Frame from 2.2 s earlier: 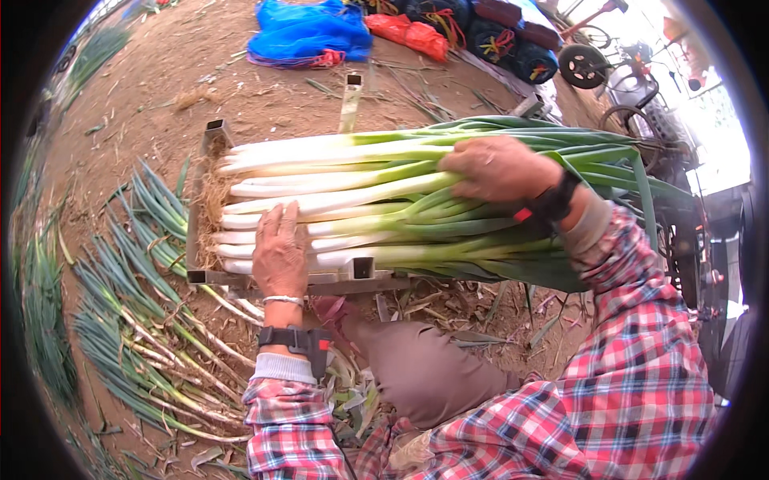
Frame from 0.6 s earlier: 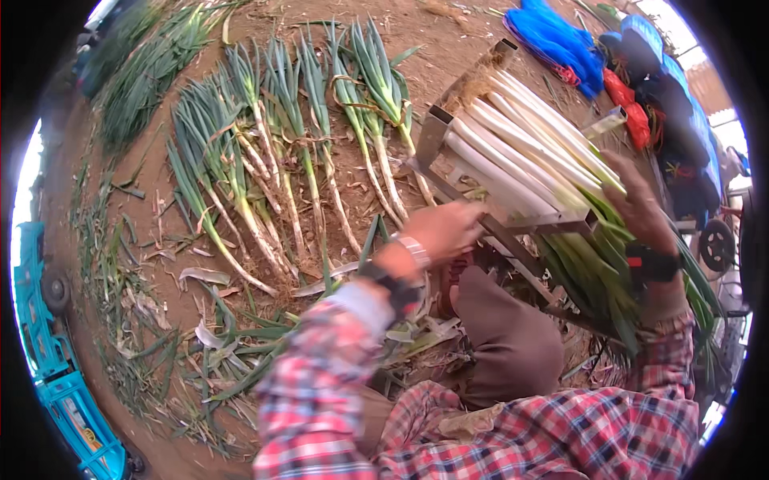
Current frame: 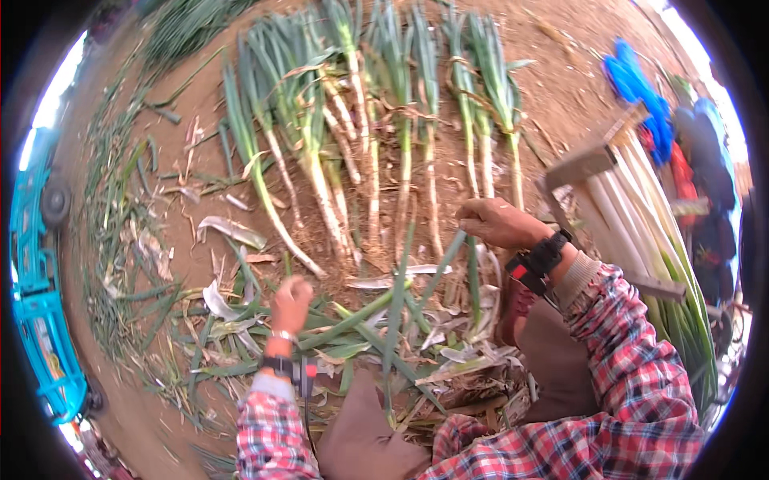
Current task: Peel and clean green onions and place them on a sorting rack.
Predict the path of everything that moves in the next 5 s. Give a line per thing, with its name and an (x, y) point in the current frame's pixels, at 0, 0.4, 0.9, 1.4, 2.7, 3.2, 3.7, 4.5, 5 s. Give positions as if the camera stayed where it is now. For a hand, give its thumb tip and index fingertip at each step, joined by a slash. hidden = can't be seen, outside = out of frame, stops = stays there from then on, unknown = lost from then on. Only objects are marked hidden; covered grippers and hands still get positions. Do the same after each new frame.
thick green onion: (315, 168) (320, 169) (352, 248) outside outside outside outside outside outside
left hand: (308, 286)/(302, 279) (353, 222)/(347, 225) (328, 270)/(340, 264) outside outside outside unknown
right hand: (466, 226)/(467, 222) (389, 210)/(394, 213) (366, 297)/(358, 279) outside outside outside outside outside outside

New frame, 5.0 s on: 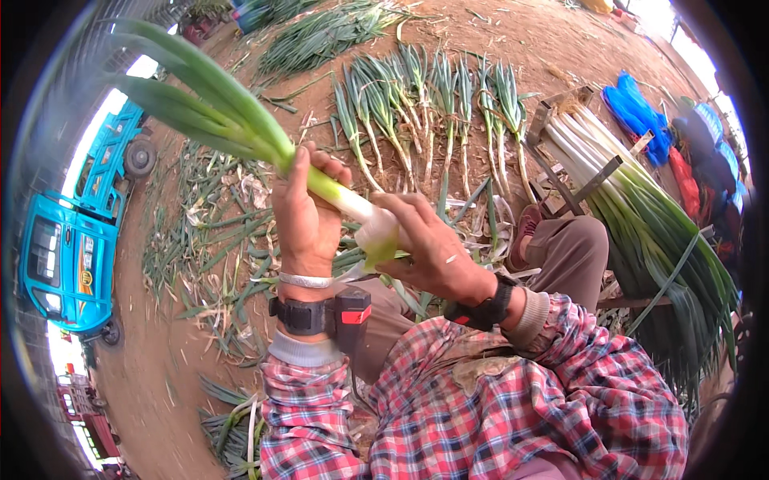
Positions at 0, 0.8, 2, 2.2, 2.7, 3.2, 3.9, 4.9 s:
thick green onion: (318, 184) (213, 225) (251, 207) (273, 211) (239, 235) (197, 277) (155, 293) (163, 170)
left hand: (297, 152)/(315, 141) (155, 198)/(162, 192) (199, 198)/(230, 156) (205, 200)/(239, 166) (162, 216)/(189, 198) (114, 278)/(130, 273) (82, 314)/(95, 301) (103, 155)/(114, 132)
right hand: (386, 256)/(378, 208) (490, 274)/(485, 272) (351, 244)/(357, 229) (375, 222)/(375, 226) (421, 203)/(401, 208) (494, 275)/(500, 269) (326, 272)/(316, 250) (341, 219)/(325, 162)

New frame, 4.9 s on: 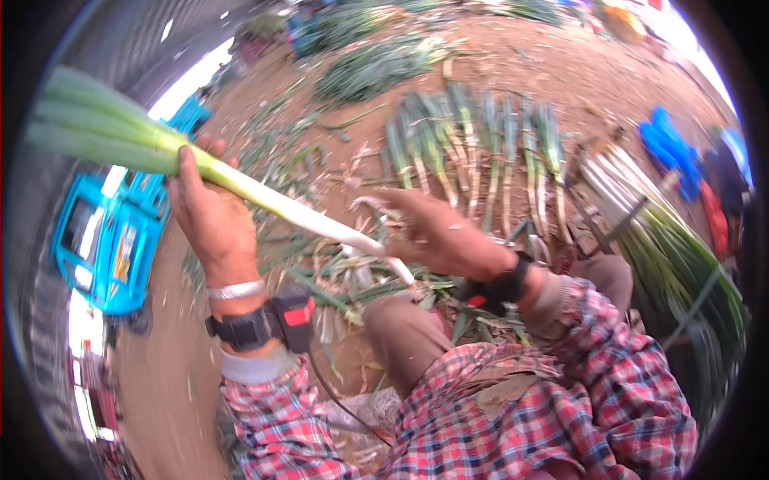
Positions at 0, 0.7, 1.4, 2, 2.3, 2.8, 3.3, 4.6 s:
thick green onion: (234, 182) (606, 147) (715, 183) (671, 218) (665, 223) (649, 214) hidden hidden
left hand: (184, 158)/(193, 141) (579, 189)/(563, 173) (616, 167)/(614, 148) (620, 216)/(622, 198) (624, 214)/(625, 197) (625, 211)/(625, 199) (428, 239)/(426, 241) (367, 296)/(348, 295)
right hand: (390, 245)/(380, 195) (663, 193)/(673, 167) (716, 189)/(712, 172) (675, 223)/(672, 212) (672, 229)/(669, 220) (666, 232)/(663, 221) (599, 184)/(592, 177) (518, 269)/(533, 267)

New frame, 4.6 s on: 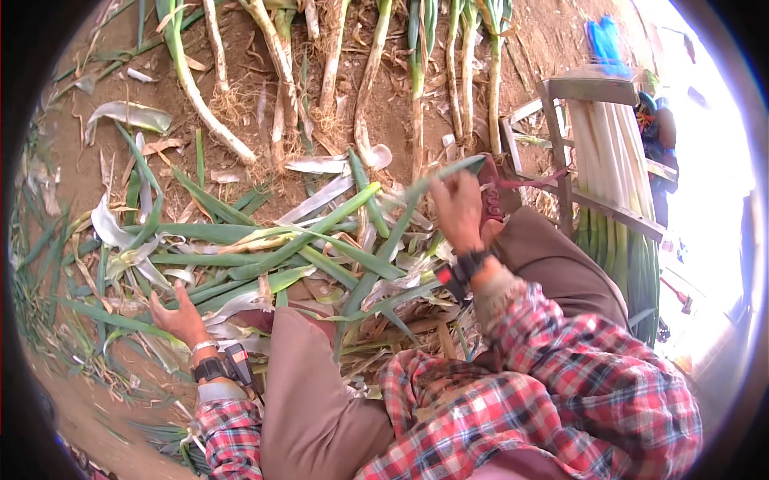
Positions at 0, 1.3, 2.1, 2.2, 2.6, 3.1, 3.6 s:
slender green onion: (418, 84) (361, 190) outside outside outside hidden outside
left hand: (178, 280)/(152, 290) (368, 297)/(316, 224) outside outside unknown
right hand: (428, 187)/(449, 180) (367, 275)/(380, 208) outside outside outside (483, 321)/(490, 319) (456, 319)/(457, 296)

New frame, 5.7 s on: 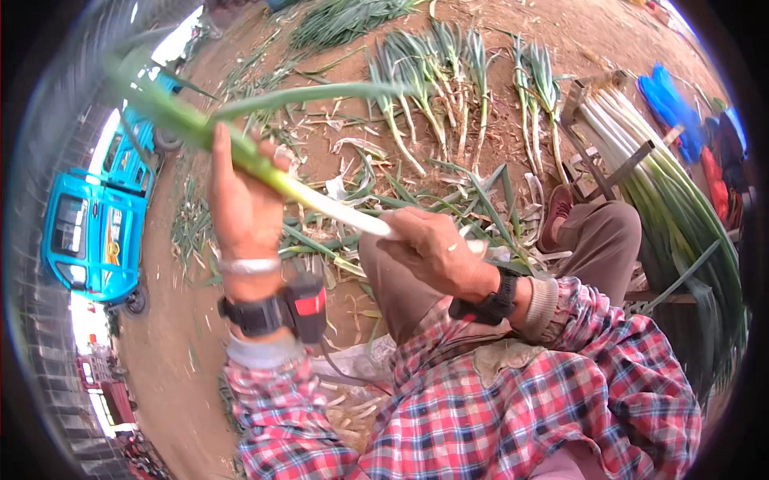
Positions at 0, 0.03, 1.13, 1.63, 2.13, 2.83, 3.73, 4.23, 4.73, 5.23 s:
slender green onion: (282, 182) (280, 191) (291, 248) (276, 265) (271, 276) (276, 280) (258, 307) (261, 298) (260, 300) (257, 303)
left hand: (215, 135)/(245, 120) (212, 145)/(241, 134) (213, 221)/(232, 223) (221, 246)/(227, 254) (207, 263)/(216, 268) (201, 266)/(212, 273) (195, 288)/(206, 293) (192, 291)/(203, 288) (187, 295)/(198, 292) (188, 296)/(199, 299)
right hand: (384, 258)/(381, 240) (389, 251)/(391, 234) (376, 253)/(389, 243) (432, 245)/(431, 232) (426, 247)/(429, 239) (437, 216)/(439, 221) (494, 206)/(497, 203) (433, 259)/(434, 248) (432, 257)/(433, 249) (429, 261)/(428, 251)

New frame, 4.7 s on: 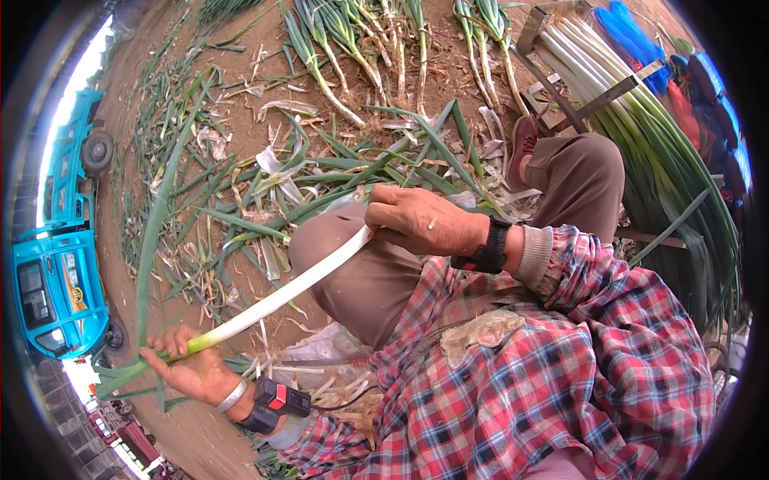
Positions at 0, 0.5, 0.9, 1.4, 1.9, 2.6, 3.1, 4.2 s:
slender green onion: (204, 341) (202, 345) (207, 347) (223, 338) (240, 301) (268, 293) (238, 307) (264, 391)
left hand: (141, 349)/(149, 341) (142, 352)/(153, 349) (150, 352)/(161, 349) (160, 355)/(170, 352) (184, 308)/(200, 291) (179, 325)/(198, 314) (152, 344)/(168, 327) (228, 379)/(230, 377)
right hand: (383, 234)/(383, 225) (381, 239)/(377, 229) (426, 172)/(431, 170) (401, 200)/(393, 171) (412, 240)/(420, 219) (319, 283)/(293, 241) (327, 289)/(305, 270) (414, 106)/(418, 105)

